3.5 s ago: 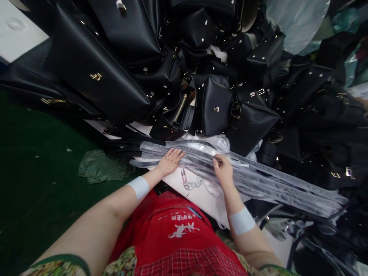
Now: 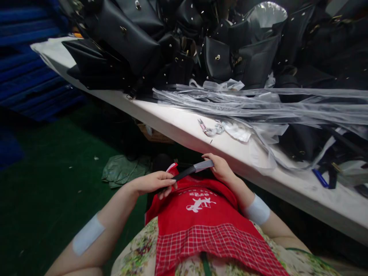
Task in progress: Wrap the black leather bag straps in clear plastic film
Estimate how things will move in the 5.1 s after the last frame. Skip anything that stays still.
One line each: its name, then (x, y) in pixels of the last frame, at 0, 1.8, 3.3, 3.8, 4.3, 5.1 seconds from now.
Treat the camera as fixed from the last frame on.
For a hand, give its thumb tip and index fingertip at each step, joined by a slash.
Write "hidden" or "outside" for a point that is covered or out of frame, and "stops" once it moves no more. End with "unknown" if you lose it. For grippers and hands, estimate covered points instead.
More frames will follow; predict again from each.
black strap in clear plastic sleeve: (195, 168) (197, 145) (196, 100) (158, 110) (154, 135) (149, 181)
left hand: (177, 183)/(175, 191) (197, 139)/(196, 153) unknown
right hand: (206, 161)/(201, 158) (188, 156)/(187, 159) (202, 110)/(197, 112) (172, 121)/(172, 125) (169, 147)/(174, 150) (158, 175)/(154, 182)

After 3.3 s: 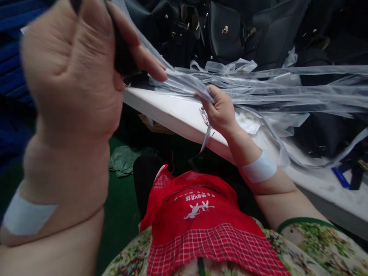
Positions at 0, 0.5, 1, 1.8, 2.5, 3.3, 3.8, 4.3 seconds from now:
black strap in clear plastic sleeve: (193, 83) (145, 97) (150, 127) (141, 177) (144, 173) (142, 177) (138, 140) (144, 139)
right hand: (200, 96)/(196, 100) (162, 110)/(165, 115) (166, 141)/(171, 143) (152, 171)/(149, 178) (148, 164)/(157, 174) (146, 169)/(157, 177) (151, 156)/(144, 145) (152, 128)/(148, 129)

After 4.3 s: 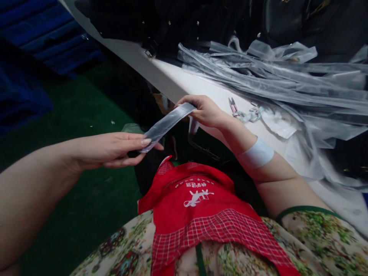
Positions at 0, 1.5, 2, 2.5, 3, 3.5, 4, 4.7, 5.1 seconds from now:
black strap in clear plastic sleeve: (173, 120) (156, 132) (182, 135) (194, 144) (176, 153) (194, 136) (188, 116) (197, 134) (187, 124)
left hand: (150, 145)/(158, 149) (154, 111)/(161, 107) (178, 135)/(176, 156) unknown
right hand: (183, 110)/(176, 110) (157, 150)/(154, 158) (185, 140)/(179, 122) (200, 158)/(193, 152) (177, 200)/(170, 202) (188, 141)/(185, 129) (188, 148)/(179, 153) (202, 135)/(205, 114) (179, 169)/(171, 170)

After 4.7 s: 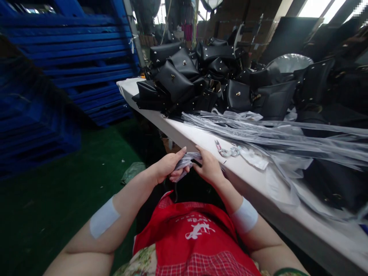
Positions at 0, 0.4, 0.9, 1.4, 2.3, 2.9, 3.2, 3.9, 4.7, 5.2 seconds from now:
black strap in clear plastic sleeve: (187, 159) (181, 152) (196, 168) (205, 175) (255, 208) (265, 242) (250, 222) (243, 213) (223, 202) (229, 204)
white paper strip: hidden hidden hidden hidden hidden hidden hidden hidden (241, 145) (277, 163)
left hand: (186, 147)/(188, 171) (177, 131)/(188, 141) (196, 160)/(188, 177) (201, 156)/(209, 172) (266, 193)/(265, 197) (282, 234)/(275, 237) (265, 214)/(256, 219) (252, 202)/(250, 208) (229, 189)/(229, 194) (235, 190)/(236, 198)
right hand: (193, 163)/(194, 148) (174, 181)/(169, 187) (200, 169)/(200, 166) (217, 172)/(202, 186) (260, 204)/(249, 202) (268, 237)/(257, 235) (252, 224)/(244, 223) (273, 190)/(269, 194) (241, 144)/(239, 143) (283, 170)/(279, 168)

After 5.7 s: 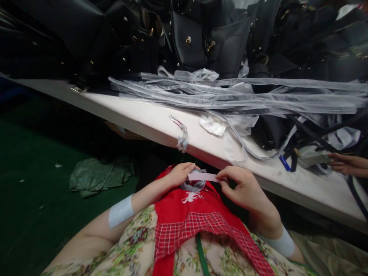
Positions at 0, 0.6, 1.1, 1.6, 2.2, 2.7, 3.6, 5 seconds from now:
black strap in clear plastic sleeve: (194, 181) (197, 180) (198, 180) (199, 186) (204, 184) (201, 181) (207, 185) hidden
white paper strip: (203, 176) (199, 179) (200, 175) (201, 175) (202, 174) (202, 170) (209, 181) hidden
left hand: (197, 165)/(200, 171) (198, 165)/(201, 171) (199, 167)/(203, 170) (199, 171)/(205, 176) (209, 179)/(211, 182) (206, 169)/(200, 175) (212, 193)/(208, 183) unknown
right hand: (223, 182)/(217, 181) (209, 191)/(204, 188) (203, 192)/(197, 188) (203, 177)/(198, 174) (203, 167)/(202, 175) (208, 169)/(204, 173) (213, 178)/(207, 177) (312, 161)/(316, 160)

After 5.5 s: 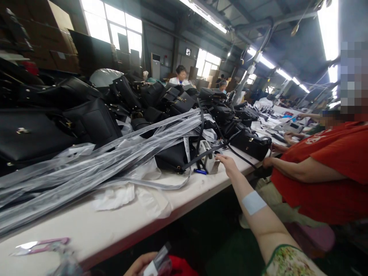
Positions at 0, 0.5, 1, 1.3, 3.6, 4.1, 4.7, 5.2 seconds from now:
black strap in clear plastic sleeve: hidden (150, 266) (156, 247) (155, 249) (150, 259) outside (193, 173) hidden
white paper strip: hidden (147, 266) (155, 248) (155, 249) (145, 263) (112, 270) (192, 171) hidden
right hand: (217, 157)/(216, 159) (213, 173)/(214, 177) (160, 250)/(162, 258) (158, 251)/(162, 260) (188, 140)/(192, 140) (126, 271)/(125, 265) (194, 184)/(196, 177) unknown

